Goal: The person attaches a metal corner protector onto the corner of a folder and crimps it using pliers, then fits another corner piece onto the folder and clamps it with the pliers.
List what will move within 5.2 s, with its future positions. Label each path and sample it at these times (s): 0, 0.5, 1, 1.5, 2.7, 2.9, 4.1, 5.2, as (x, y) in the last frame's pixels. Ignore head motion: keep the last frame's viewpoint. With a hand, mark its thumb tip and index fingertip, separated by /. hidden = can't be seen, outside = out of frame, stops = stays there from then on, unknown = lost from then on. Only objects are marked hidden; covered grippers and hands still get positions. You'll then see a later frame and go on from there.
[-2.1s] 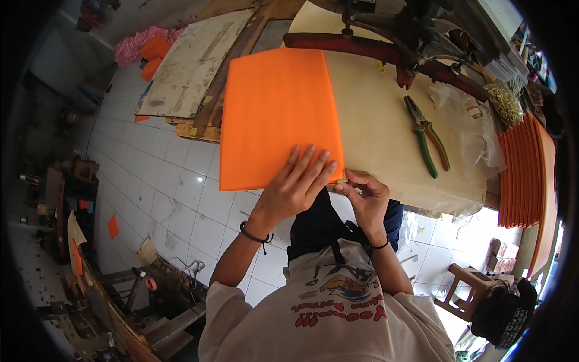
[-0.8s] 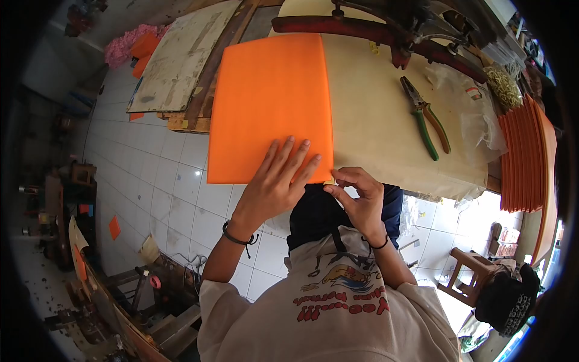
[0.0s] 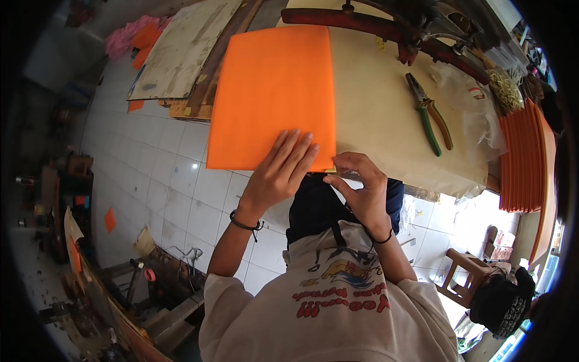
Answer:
orange folder: (272, 97) (272, 99) (270, 100) (294, 114) (305, 126) (305, 128) (306, 115) (306, 112)
gold metal corner protector: (332, 169) (329, 172) (329, 170) (390, 166) (406, 161) (407, 162) (403, 159) (399, 160)
left hand: (297, 160)/(312, 144) (302, 165)/(312, 147) (298, 162)/(313, 147) (354, 167)/(365, 147) (367, 160)/(370, 146) (368, 160)/(369, 147) (369, 163)/(378, 145) (370, 163)/(378, 147)
right hand: (327, 179)/(337, 161) (328, 180)/(336, 167) (330, 179)/(335, 166) (381, 172)/(389, 156) (405, 165)/(407, 151) (406, 164)/(408, 151) (397, 168)/(401, 154) (395, 168)/(398, 155)

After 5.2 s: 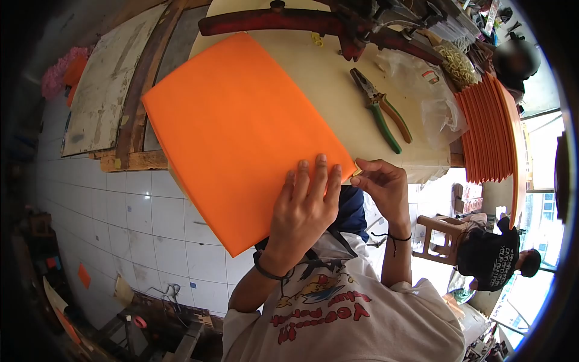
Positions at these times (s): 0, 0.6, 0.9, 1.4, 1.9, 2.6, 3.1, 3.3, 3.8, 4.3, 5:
orange folder: (242, 140) (246, 141) (245, 140) (246, 141) (255, 144) (252, 152) (245, 151) (238, 158) (226, 159) (223, 165) (222, 164)
green and yellow handled pliers: (375, 100) (375, 100) (375, 100) (375, 100) (375, 100) (375, 100) (376, 101) (380, 101) (354, 228) (343, 232) (342, 230)
gold metal corner protector: (357, 170) (354, 171) (353, 171) (352, 171) (352, 183) (351, 204) (316, 233) (300, 243) (283, 234) stops
left hand: (326, 184)/(333, 165) (326, 184)/(334, 168) (326, 186)/(334, 170) (327, 186)/(335, 170) (324, 197)/(333, 185) (299, 211)/(337, 201) (286, 226)/(307, 225) (271, 232)/(284, 226) (256, 217)/(271, 215) (271, 225)/(283, 238) (272, 227)/(285, 232)
right hand: (354, 179)/(354, 164) (352, 181)/(352, 162) (353, 178)/(351, 165) (351, 180)/(351, 163) (356, 190)/(352, 167) (355, 199)/(352, 178) (381, 135)/(390, 111) (386, 122)/(390, 115) (366, 255)/(361, 260) (364, 251)/(338, 248) (367, 247)/(338, 243)

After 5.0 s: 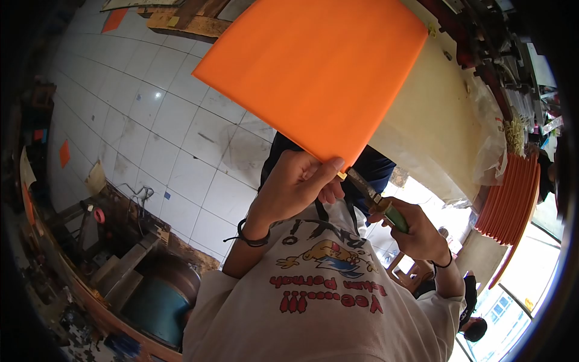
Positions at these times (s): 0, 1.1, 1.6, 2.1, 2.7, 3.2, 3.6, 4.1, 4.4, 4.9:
left hand: (338, 161)/(340, 175) (337, 159)/(340, 174) (337, 160)/(339, 174) (336, 160)/(338, 175) (336, 160)/(336, 177) (335, 160)/(338, 172) (337, 160)/(338, 174) (337, 159)/(339, 172) (337, 159)/(341, 172) (328, 149)/(337, 173)
right hand: (398, 230)/(377, 213) (394, 235)/(374, 200) (394, 232)/(373, 202) (394, 234)/(371, 200) (391, 227)/(377, 208) (392, 224)/(376, 208) (390, 225)/(377, 205) (400, 232)/(377, 206) (401, 228)/(376, 206) (403, 225)/(381, 211)

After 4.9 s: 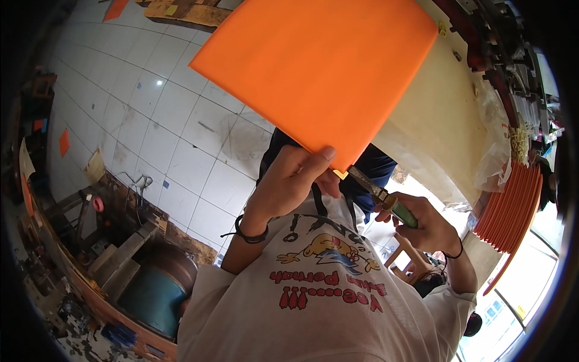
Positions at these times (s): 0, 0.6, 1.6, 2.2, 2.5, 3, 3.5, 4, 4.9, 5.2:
orange folder: (319, 64) (319, 64) (323, 66) (320, 65) (320, 65) (352, 71) (377, 77) (381, 76) (378, 74) (387, 75)
green and yellow handled pliers: (385, 198) (386, 199) (382, 206) (381, 200) (381, 202) (413, 211) (432, 191) (426, 182) (432, 187) (431, 183)
gold metal corner protector: (342, 174) (343, 175) (343, 174) (341, 174) (340, 173) (394, 187) (409, 186) (410, 187) (407, 183) (415, 187)
left hand: (329, 147)/(338, 172) (329, 146)/(339, 170) (328, 147)/(336, 170) (330, 146)/(339, 171) (328, 147)/(338, 172) (386, 177)/(387, 189) (394, 185)/(399, 179) (379, 183)/(410, 178) (378, 179)/(403, 181) (386, 176)/(408, 157)
right hand: (403, 228)/(381, 213) (400, 220)/(387, 211) (397, 236)/(375, 206) (400, 225)/(384, 219) (401, 227)/(390, 219) (410, 234)/(405, 218) (403, 201)/(417, 182) (392, 193)/(408, 175) (403, 196)/(412, 182) (401, 195)/(410, 180)

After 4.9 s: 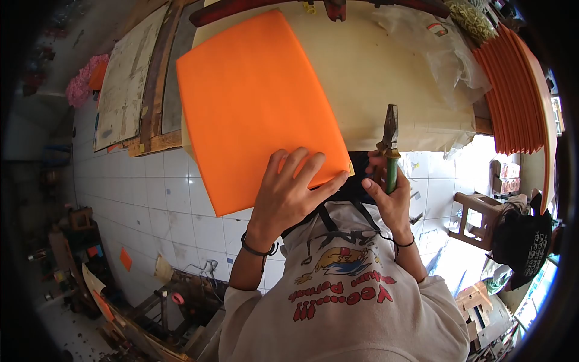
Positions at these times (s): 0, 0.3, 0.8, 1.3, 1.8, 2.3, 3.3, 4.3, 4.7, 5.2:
orange folder: (257, 113) (254, 113) (256, 117) (258, 115) (259, 112) (263, 104) (267, 105) (261, 115) stops
green and yellow handled pliers: (391, 152) (381, 151) (379, 145) (400, 133) (408, 111) (413, 102) (404, 119) (400, 184) stops
gold metal corner protector: (350, 170) (350, 171) (357, 166) (373, 153) (382, 130) (385, 121) (379, 139) (375, 138) stops
left hand: (321, 183)/(341, 172) (316, 180)/(320, 154) (210, 165)/(211, 160) (244, 204)/(227, 184) (268, 232)/(266, 240) (361, 168)/(377, 159) (340, 144)/(379, 158) (350, 149)/(370, 166) (351, 149)/(373, 143) (353, 149)/(374, 141)
right hand: (361, 181)/(371, 160) (351, 183)/(360, 162) (350, 172)/(357, 157) (368, 162)/(372, 142) (381, 140)/(379, 130) (391, 128)/(385, 121) (386, 150)/(384, 137) (399, 225)/(388, 193) (406, 221)/(391, 200) (407, 227)/(390, 190)

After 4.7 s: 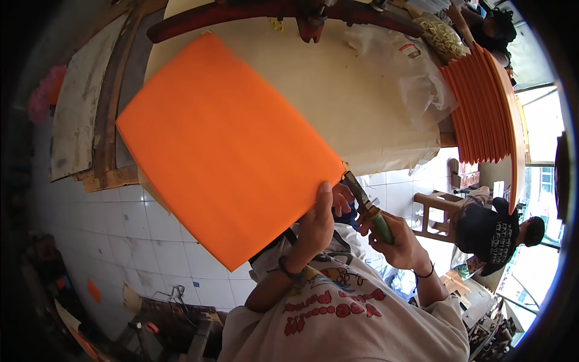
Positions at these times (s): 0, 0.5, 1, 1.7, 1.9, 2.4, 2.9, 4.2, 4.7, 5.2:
left hand: (321, 182)/(342, 171) (323, 181)/(343, 169) (323, 182)/(347, 180) (323, 181)/(346, 174) (322, 182)/(345, 176) (322, 182)/(346, 174) (323, 181)/(345, 188) (322, 182)/(348, 177) stops
right hand: (379, 243)/(363, 226) (381, 250)/(362, 216) (383, 253)/(363, 222) (381, 237)/(370, 224) (380, 237)/(368, 224) (379, 247)/(359, 222) (381, 248)/(357, 224) (376, 245)/(361, 216) (375, 241)/(366, 224) (371, 231)/(364, 222)

